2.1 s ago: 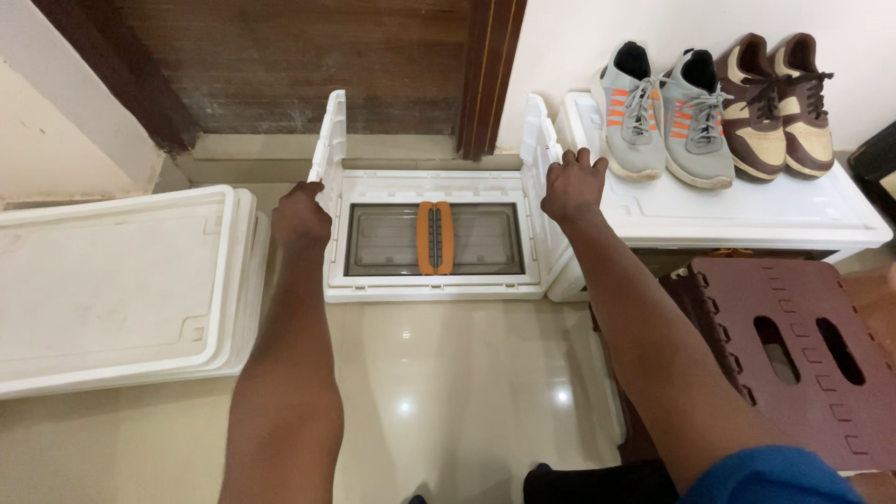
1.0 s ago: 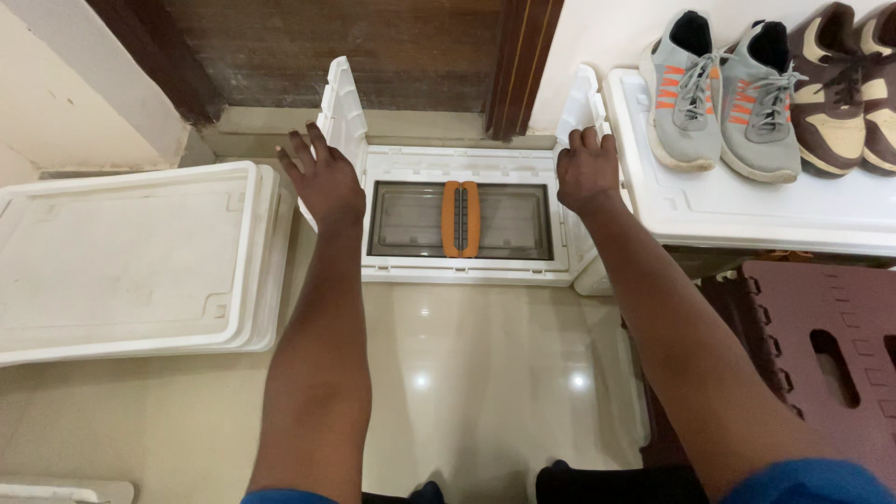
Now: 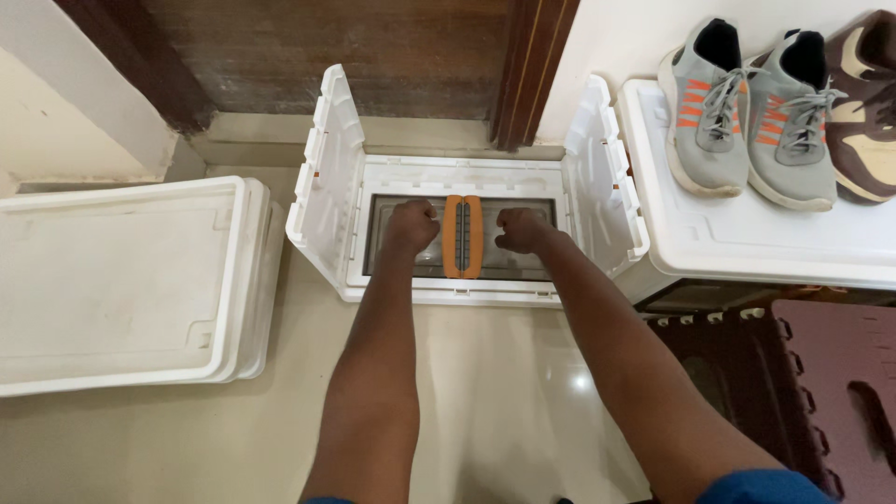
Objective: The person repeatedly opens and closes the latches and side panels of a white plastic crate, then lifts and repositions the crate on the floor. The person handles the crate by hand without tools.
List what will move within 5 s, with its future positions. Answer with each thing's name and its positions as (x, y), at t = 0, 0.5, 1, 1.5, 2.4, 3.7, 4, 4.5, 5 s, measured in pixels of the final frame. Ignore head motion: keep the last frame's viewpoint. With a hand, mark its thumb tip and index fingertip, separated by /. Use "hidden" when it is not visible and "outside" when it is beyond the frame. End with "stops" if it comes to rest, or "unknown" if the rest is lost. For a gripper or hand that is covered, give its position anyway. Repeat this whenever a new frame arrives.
left hand: (435, 225)/(432, 215) (449, 240)/(440, 226) (447, 238)/(442, 230) (450, 239)/(446, 230) (443, 257)/(444, 237) (441, 270)/(446, 241) (450, 254)/(450, 239) (454, 245)/(444, 243) (457, 237)/(447, 234)
right hand: (501, 243)/(503, 225) (475, 232)/(489, 198) (471, 221)/(475, 211) (480, 221)/(480, 223) (487, 232)/(488, 230) (485, 218)/(500, 172) (485, 223)/(501, 172) (484, 227)/(502, 176) (505, 215)/(503, 171)

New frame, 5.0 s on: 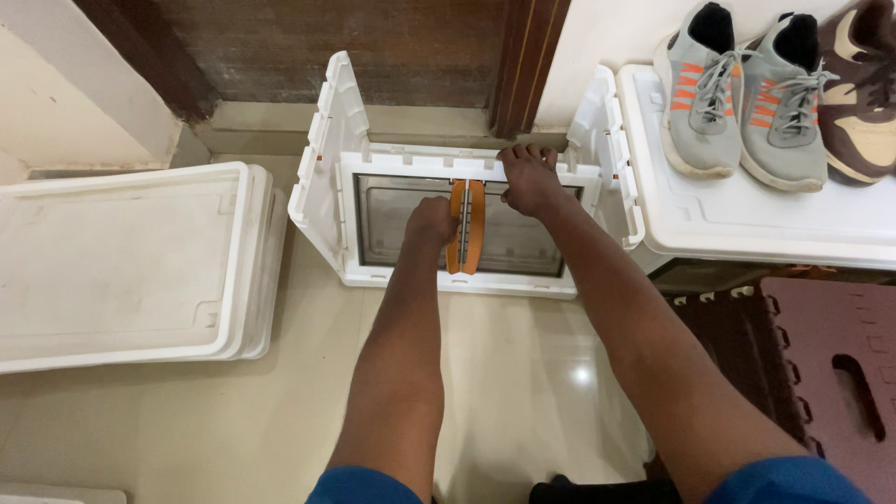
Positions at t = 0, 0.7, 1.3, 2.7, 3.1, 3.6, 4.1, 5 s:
left hand: (458, 223)/(449, 221) (456, 217)/(450, 212) (468, 207)/(443, 215) (464, 189)/(444, 173) (449, 190)/(444, 174) (450, 235)/(440, 209) (446, 252)/(445, 230) (422, 119)/(422, 140)
right hand: (506, 201)/(503, 157) (507, 195)/(506, 157) (511, 199)/(507, 160) (562, 211)/(570, 151) (526, 204)/(536, 169) (479, 235)/(484, 206) (489, 256)/(490, 233) (540, 129)/(529, 170)

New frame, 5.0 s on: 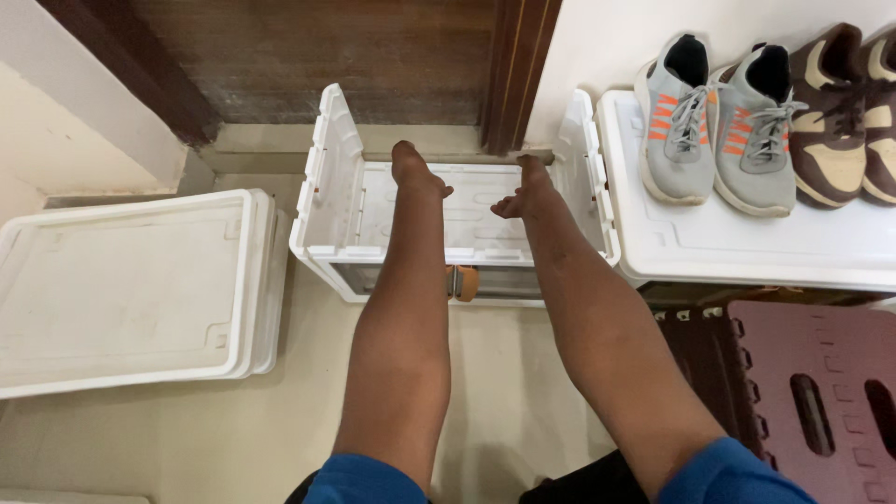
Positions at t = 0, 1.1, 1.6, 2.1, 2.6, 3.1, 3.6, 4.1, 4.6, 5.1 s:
left hand: (408, 146)/(410, 163) (411, 233)/(410, 244) (412, 225)/(412, 232) (412, 177)/(413, 176) (399, 161)/(402, 160) (390, 157)/(392, 164) (432, 184)/(394, 172) (459, 198)/(430, 147) (449, 187)/(408, 144) (448, 179)/(405, 138)
right hand: (523, 153)/(515, 189) (520, 243)/(505, 261) (502, 232)/(498, 247) (504, 175)/(509, 183) (495, 168)/(493, 180) (480, 197)/(485, 168) (479, 194)/(491, 159) (498, 193)/(506, 170) (533, 199)/(558, 163) (511, 172)/(535, 119)

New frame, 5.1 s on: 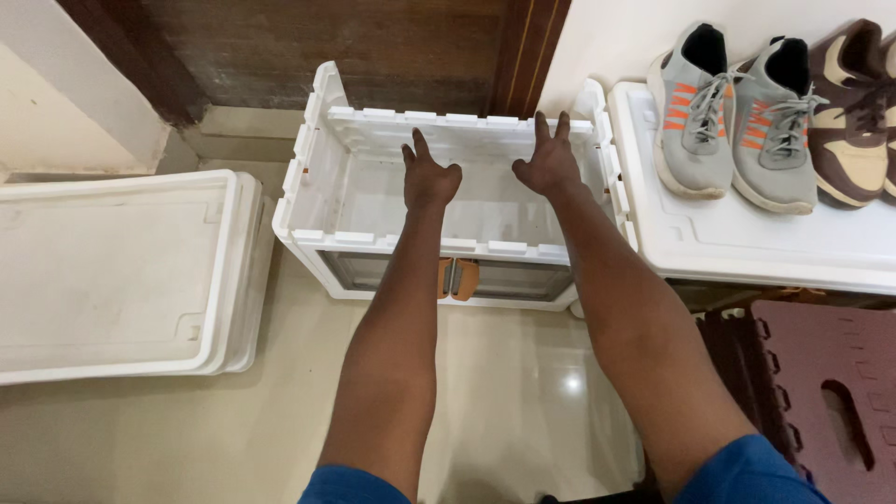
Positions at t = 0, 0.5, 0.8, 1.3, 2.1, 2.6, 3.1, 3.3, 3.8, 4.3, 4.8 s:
white folding plastic crate with orange handles: (452, 202) (456, 199) (457, 197) (460, 194) (454, 190) (447, 192) (438, 194) stops
left hand: (453, 173)/(410, 129) (388, 157)/(331, 120) (358, 162)/(292, 128) (342, 162)/(291, 147) (351, 162)/(293, 143) (450, 137)/(438, 121) (557, 134)/(535, 87) (558, 136)/(534, 85) (560, 139)/(535, 84) (541, 128)/(538, 81) (529, 124)/(530, 71)
right hand: (519, 168)/(545, 114) (515, 147)/(542, 98) (514, 150)/(532, 96) (518, 148)/(535, 87) (518, 152)/(542, 90) (585, 153)/(599, 117) (592, 152)/(596, 128) (597, 154)/(595, 127) (599, 151)/(591, 122) (601, 150)/(601, 105) (607, 142)/(604, 113)

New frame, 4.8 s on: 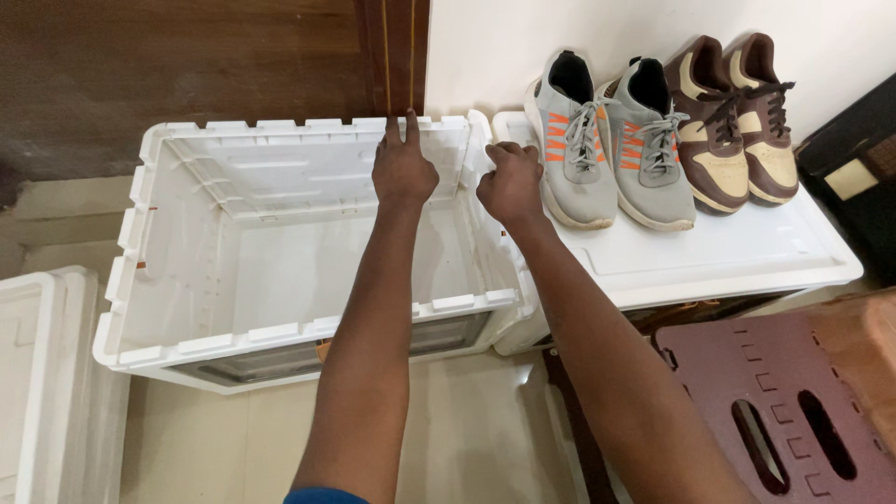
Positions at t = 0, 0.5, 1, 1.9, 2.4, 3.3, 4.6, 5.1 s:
left hand: (416, 166)/(408, 112) (426, 177)/(395, 102) (445, 180)/(403, 108) (434, 243)/(429, 229) (503, 309)/(514, 295) (520, 317)/(510, 299) (437, 135)/(449, 127) (425, 128)/(435, 122)
right hand: (496, 178)/(488, 149) (491, 180)/(492, 154) (489, 180)/(488, 154) (491, 201)/(481, 167) (507, 243)/(495, 199) (506, 208)/(500, 184) (480, 156)/(474, 114) (489, 159)/(482, 112)

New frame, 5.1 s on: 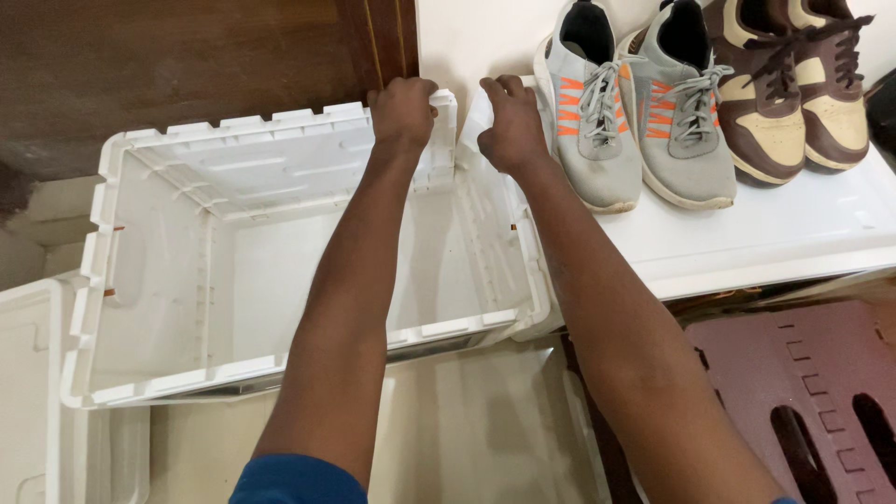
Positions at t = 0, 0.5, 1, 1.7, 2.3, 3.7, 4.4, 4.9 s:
white folding plastic crate with orange handles: (311, 249) (306, 247) (301, 250) (304, 248) (304, 247) (331, 247) (346, 246) (340, 253)
left hand: (423, 104)/(434, 95) (422, 96)/(432, 102) (430, 98)/(438, 96) (430, 102)/(441, 96) (426, 99)/(436, 95) (216, 192)/(185, 162) (141, 280)/(132, 265) (134, 295)/(121, 286)
right hand: (497, 136)/(486, 81) (481, 133)/(478, 76) (476, 137)/(472, 77) (478, 139)/(468, 96) (484, 141)/(481, 93) (484, 171)/(490, 121) (502, 186)/(509, 152) (510, 193)/(518, 175)

